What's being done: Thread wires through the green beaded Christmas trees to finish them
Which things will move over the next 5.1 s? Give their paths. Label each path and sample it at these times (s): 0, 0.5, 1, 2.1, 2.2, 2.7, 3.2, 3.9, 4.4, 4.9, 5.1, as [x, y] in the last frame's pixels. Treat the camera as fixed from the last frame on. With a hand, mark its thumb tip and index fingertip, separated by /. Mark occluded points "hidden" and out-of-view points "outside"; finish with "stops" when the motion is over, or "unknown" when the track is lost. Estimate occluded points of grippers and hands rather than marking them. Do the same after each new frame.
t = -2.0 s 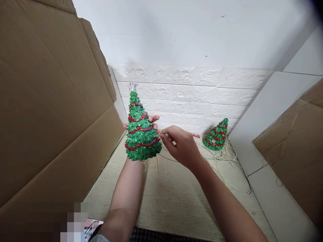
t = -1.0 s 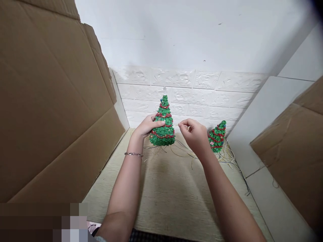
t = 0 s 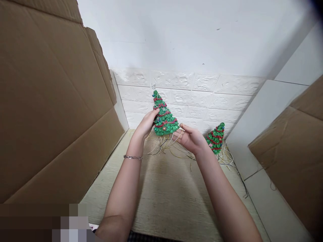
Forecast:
green Christmas tree with clear star topper: [163, 118] [169, 118] [163, 120] [161, 117] [162, 118] [162, 118] [161, 117] [166, 118] [157, 116] [157, 114] [161, 114]
thin pale yellow wire: [179, 130] [185, 132] [180, 135] [176, 128] [176, 128] [174, 128] [174, 126] [177, 126] [177, 123] [180, 125] [178, 126]
left hand: [161, 109]/[165, 113] [167, 116]/[167, 112] [162, 117]/[163, 110] [167, 111]/[159, 107] [168, 112]/[161, 108] [168, 112]/[160, 108] [166, 111]/[159, 108] [172, 117]/[163, 107] [151, 105]/[148, 107] [159, 108]/[150, 104] [166, 111]/[155, 104]
right hand: [180, 125]/[179, 125] [183, 126]/[180, 124] [178, 128]/[175, 126] [177, 129]/[176, 132] [178, 129]/[176, 133] [176, 128]/[173, 130] [175, 128]/[174, 129] [179, 131]/[175, 131] [175, 128]/[176, 124] [182, 126]/[180, 129] [180, 127]/[179, 130]

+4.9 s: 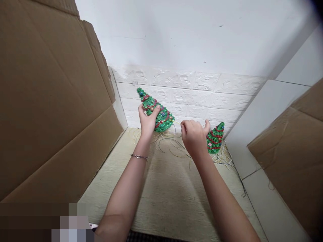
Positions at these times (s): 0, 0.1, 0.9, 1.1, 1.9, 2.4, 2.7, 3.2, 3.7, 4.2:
green Christmas tree with clear star topper: [157, 113] [161, 113] [159, 115] [162, 115] [163, 117] [164, 118] [165, 118] [167, 118] [169, 116] [161, 114]
thin pale yellow wire: [180, 124] [178, 125] [180, 127] [182, 127] [183, 129] [180, 126] [175, 129] hidden hidden hidden
left hand: [160, 106]/[150, 103] [167, 110]/[155, 103] [162, 109]/[151, 105] [166, 110]/[155, 105] unknown
right hand: [182, 125]/[181, 128] [180, 126]/[179, 130] [183, 126]/[182, 128] [183, 127]/[183, 130] [184, 124]/[186, 126] [179, 124]/[181, 128] [174, 128]/[183, 132] [167, 136]/[176, 116] [170, 132]/[177, 117] [185, 125]/[179, 126]

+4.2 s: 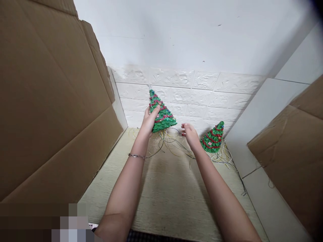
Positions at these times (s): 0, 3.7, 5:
green Christmas tree with clear star topper: [160, 114] [182, 117] [171, 113]
left hand: [159, 105]/[157, 105] [182, 107]/[179, 101] [169, 102]/[168, 99]

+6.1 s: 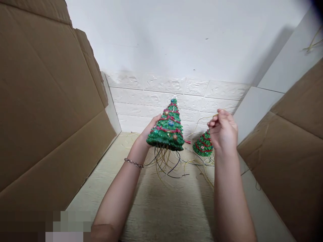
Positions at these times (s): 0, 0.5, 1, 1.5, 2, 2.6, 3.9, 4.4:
green Christmas tree with clear star topper: [169, 128] [177, 141] [178, 143] [174, 136] [176, 140] [162, 126] [163, 122] [167, 125]
thin yellow wire: [203, 120] [205, 115] [206, 115] [199, 116] [200, 123] [177, 127] [171, 125] [175, 126]
left hand: [164, 113]/[173, 117] [174, 128]/[184, 133] [178, 132]/[185, 138] [172, 126]/[180, 131] [177, 132]/[183, 136] [168, 123]/[165, 121] [170, 119]/[165, 118] [174, 126]/[165, 119]
right hand: [221, 109]/[220, 112] [213, 110]/[213, 113] [217, 111]/[216, 114] [197, 120]/[193, 132] [201, 114]/[199, 117] [179, 126]/[178, 128] [173, 129]/[168, 126] [176, 132]/[174, 125]

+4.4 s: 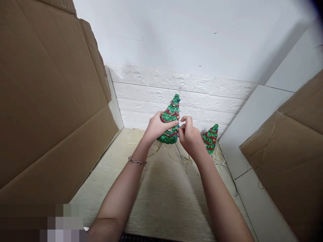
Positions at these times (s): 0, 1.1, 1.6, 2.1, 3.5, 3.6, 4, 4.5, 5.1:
green Christmas tree with clear star topper: [171, 122] [163, 113] [161, 115] [167, 122] [173, 124] [171, 123] [171, 123] [165, 117] [93, 75]
thin yellow wire: [179, 123] [176, 122] [174, 125] [176, 128] [185, 131] [186, 130] [181, 130] hidden hidden
left hand: [178, 122]/[169, 116] [169, 115]/[160, 107] [167, 115]/[159, 111] [173, 122]/[166, 115] [179, 125]/[172, 117] [178, 124]/[171, 117] [178, 124]/[171, 117] [171, 116]/[165, 111] [120, 92]/[92, 74]
right hand: [180, 129]/[178, 122] [178, 124]/[175, 125] [175, 129]/[173, 126] [176, 134]/[175, 130] [184, 133]/[184, 132] [186, 132]/[185, 132] [179, 127]/[182, 137] [178, 124]/[188, 137] [146, 133]/[143, 133]

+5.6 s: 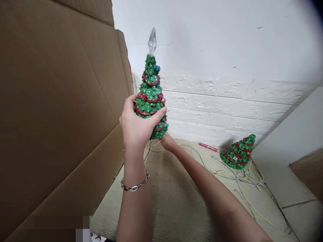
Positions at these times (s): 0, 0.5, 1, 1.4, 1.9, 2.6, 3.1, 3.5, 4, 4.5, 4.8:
green Christmas tree with clear star topper: [151, 101] [184, 129] [205, 134] [213, 140] [221, 153] [187, 126] [184, 123] [184, 123] [185, 123] [184, 123] [188, 122]
thin cream wire: [182, 130] [215, 125] [222, 130] hidden hidden [218, 134] [198, 137] [197, 139] [190, 137] [189, 130] hidden
left hand: [162, 112]/[143, 96] [187, 122]/[190, 124] [201, 115]/[206, 119] [209, 126]/[215, 131] [229, 145]/[228, 148] [196, 122]/[187, 121] [194, 120]/[184, 119] [193, 119]/[185, 119] [194, 120]/[185, 119] [192, 120]/[184, 117] [196, 123]/[186, 116]
right hand: [157, 136]/[155, 135] [228, 117]/[218, 116] [223, 130]/[215, 128] [219, 124]/[210, 126] [226, 126]/[225, 128] [227, 137]/[217, 136] [198, 137]/[194, 139] [198, 139]/[194, 142] [193, 141]/[190, 140] [197, 142]/[187, 129] [198, 141]/[193, 123]

